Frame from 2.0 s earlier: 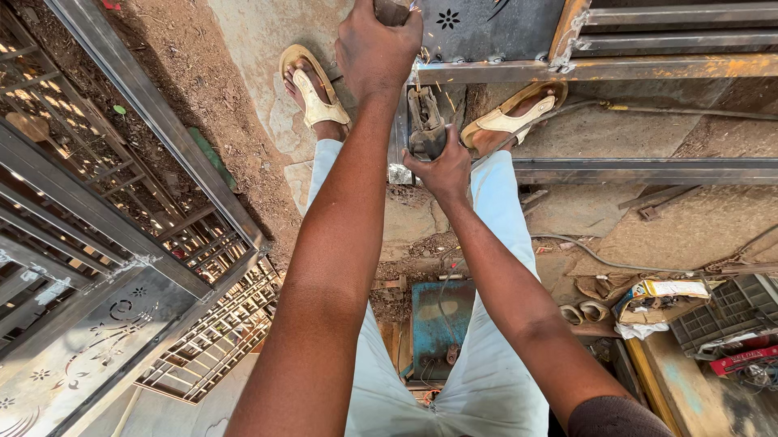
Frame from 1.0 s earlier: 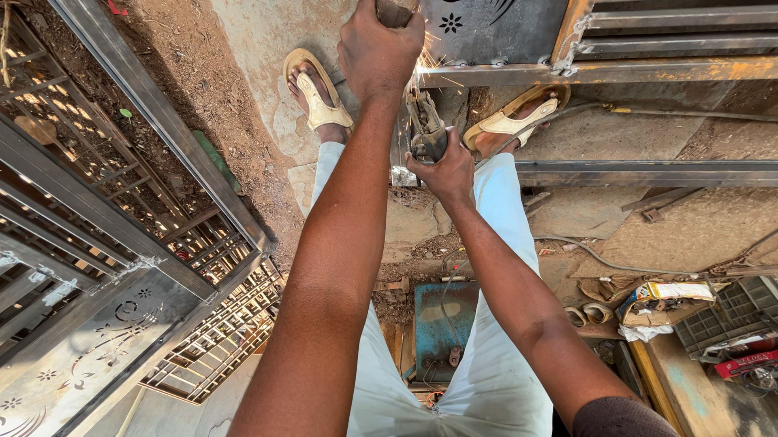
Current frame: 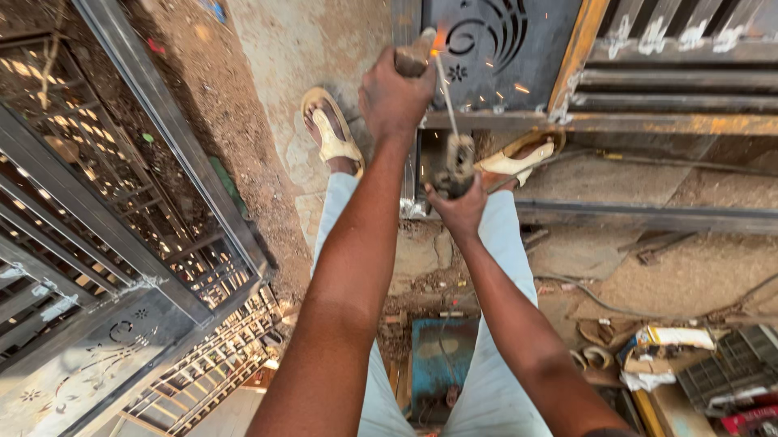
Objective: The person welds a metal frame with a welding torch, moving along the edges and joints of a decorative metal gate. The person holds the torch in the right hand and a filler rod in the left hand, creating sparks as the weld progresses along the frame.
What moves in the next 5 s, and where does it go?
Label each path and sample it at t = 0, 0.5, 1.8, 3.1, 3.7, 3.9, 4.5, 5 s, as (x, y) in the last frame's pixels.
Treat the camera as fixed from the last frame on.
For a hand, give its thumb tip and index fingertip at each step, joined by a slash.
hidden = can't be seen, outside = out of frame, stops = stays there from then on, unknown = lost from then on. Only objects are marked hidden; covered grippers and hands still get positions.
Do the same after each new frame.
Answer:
welding electrode holder with rod and cable: (457, 166) (723, 163) (738, 214) outside (598, 153) (554, 130) (462, 120) (436, 126)
wooden-handled hammer: (415, 55) (424, 57) (433, 89) (441, 68) (432, 30) outside outside outside
left hand: (433, 64)/(413, 60) (434, 69)/(415, 62) (446, 91)/(419, 89) (451, 82)/(429, 80) (456, 30)/(421, 41) outside outside outside
right hand: (426, 184)/(459, 171) (642, 193)/(716, 164) (571, 173)/(552, 150) (585, 165)/(565, 149) (525, 185)/(599, 157) (485, 165)/(549, 150) (426, 150)/(466, 128) (412, 155)/(457, 118)

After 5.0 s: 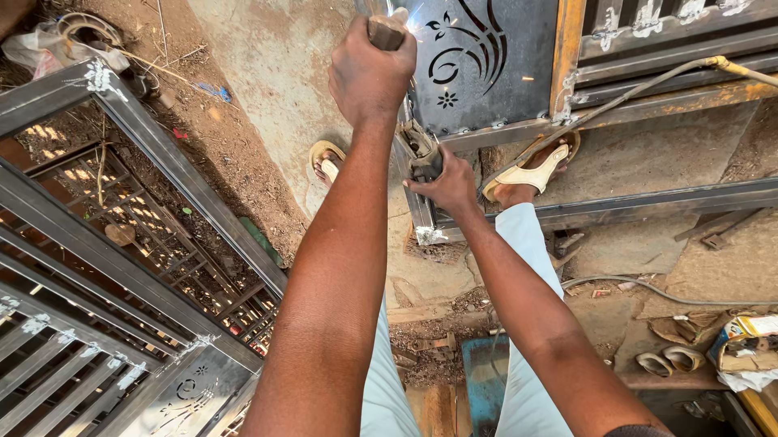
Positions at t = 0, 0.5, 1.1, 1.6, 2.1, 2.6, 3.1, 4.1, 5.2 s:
welding electrode holder with rod and cable: (422, 153) (426, 150) (430, 153) (432, 150) (437, 145) (454, 147) (450, 112) (424, 102) (434, 95)
wooden-handled hammer: (388, 30) (388, 25) (392, 30) (389, 28) (388, 30) (383, 28) outside outside outside
left hand: (405, 35)/(385, 29) (406, 35)/(386, 28) (406, 38)/(387, 29) (405, 34)/(386, 34) (405, 35)/(385, 34) (399, 33)/(378, 31) outside outside outside
right hand: (406, 184)/(440, 142) (411, 181)/(439, 143) (414, 184)/(438, 149) (418, 183)/(446, 148) (422, 183)/(446, 144) (428, 175)/(464, 140) (421, 144)/(451, 116) (399, 134)/(420, 110) (409, 128)/(428, 105)

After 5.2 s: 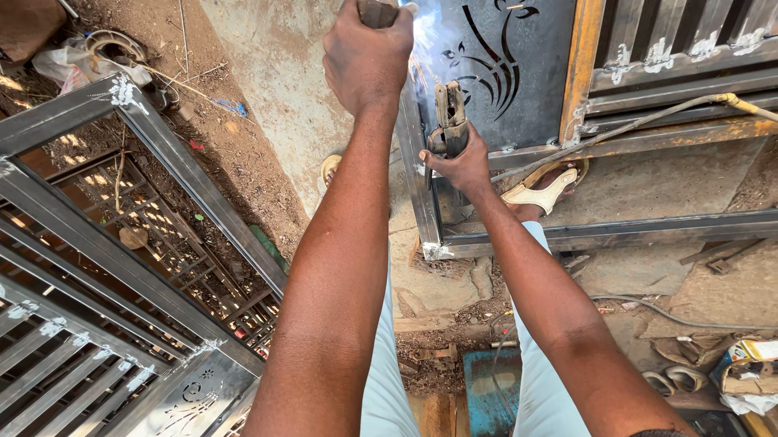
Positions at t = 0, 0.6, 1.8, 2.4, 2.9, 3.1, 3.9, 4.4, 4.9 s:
welding electrode holder with rod and cable: (450, 121) (450, 114) (452, 62) (448, 53) (455, 52) stops
wooden-handled hammer: (378, 12) (374, 19) outside outside outside outside outside stops
left hand: (404, 15)/(377, 14) (397, 10)/(368, 24) outside outside outside outside outside outside outside
right hand: (424, 153)/(443, 130) (423, 146)/(442, 124) (415, 86)/(444, 71) (408, 85)/(435, 68) (415, 83)/(439, 68) stops

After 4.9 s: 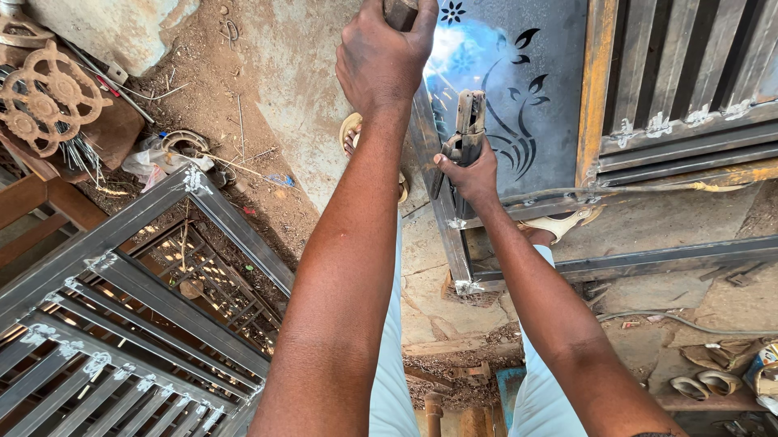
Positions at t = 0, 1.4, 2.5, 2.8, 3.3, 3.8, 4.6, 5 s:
welding electrode holder with rod and cable: (468, 130) (473, 95) (464, 78) (465, 80) (468, 81) stops
wooden-handled hammer: (400, 13) hidden outside outside hidden hidden hidden hidden
right hand: (438, 156)/(455, 142) (441, 127)/(469, 103) (433, 112)/(455, 89) (434, 111)/(455, 90) (438, 112)/(458, 90) stops

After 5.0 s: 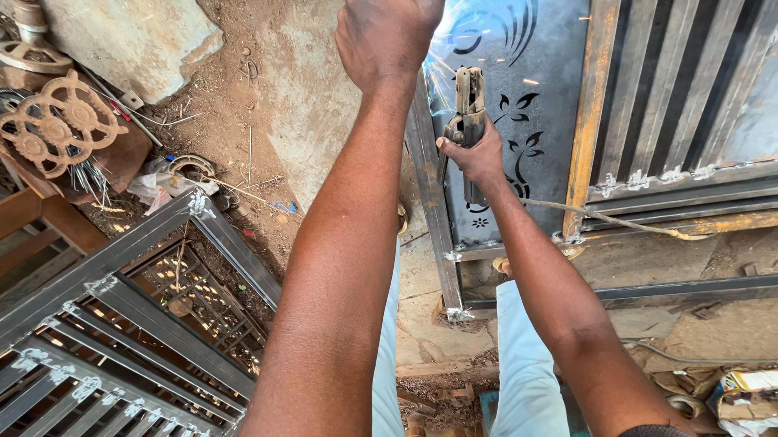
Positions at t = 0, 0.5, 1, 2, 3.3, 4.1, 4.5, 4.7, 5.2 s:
welding electrode holder with rod and cable: (468, 112) (507, 130) (470, 46) (431, 43) (405, 36) (401, 35) (402, 38) (399, 32) outside
left hand: outside/(399, 13) outside outside outside outside outside outside outside outside
right hand: (440, 141)/(458, 122) (472, 144)/(494, 131) (443, 58)/(459, 54) (401, 48)/(424, 52) (369, 44)/(404, 45) (363, 47)/(402, 48) (366, 49)/(406, 48) (359, 32)/(404, 35) outside

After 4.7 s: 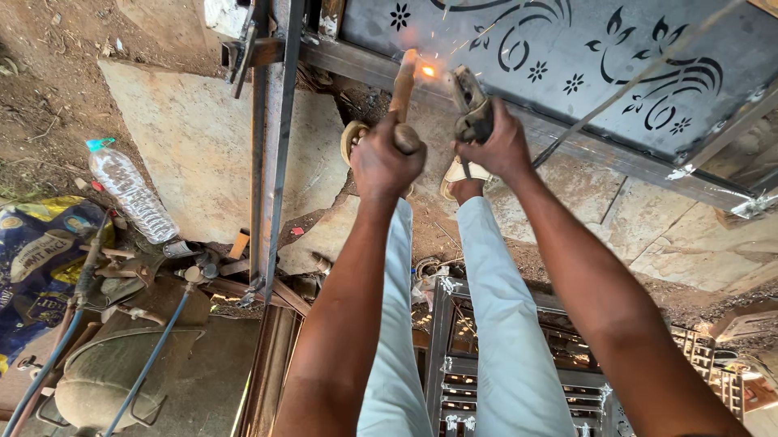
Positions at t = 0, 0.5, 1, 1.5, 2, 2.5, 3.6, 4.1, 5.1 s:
welding electrode holder with rod and cable: (473, 110) (425, 96) (410, 92) (412, 91) (409, 92) (408, 93) (407, 92) (420, 96) (388, 67)
wooden-handled hammer: (404, 109) (323, 61) (325, 60) (324, 61) (324, 61) (326, 60) (327, 57) (330, 61) (334, 79)
left hand: (409, 136)/(394, 112) (331, 73)/(313, 73) (336, 66)/(310, 58) (339, 64)/(311, 61) (340, 64)/(308, 61) (339, 62)/(313, 66) (339, 56)/(315, 60) (348, 59)/(322, 72) (349, 82)/(325, 94)
right hand: (452, 142)/(478, 104) (399, 114)/(419, 103) (391, 120)/(409, 101) (391, 117)/(409, 101) (389, 119)/(408, 101) (389, 122)/(409, 101) (390, 122)/(409, 100) (391, 118)/(414, 102) (370, 92)/(391, 70)

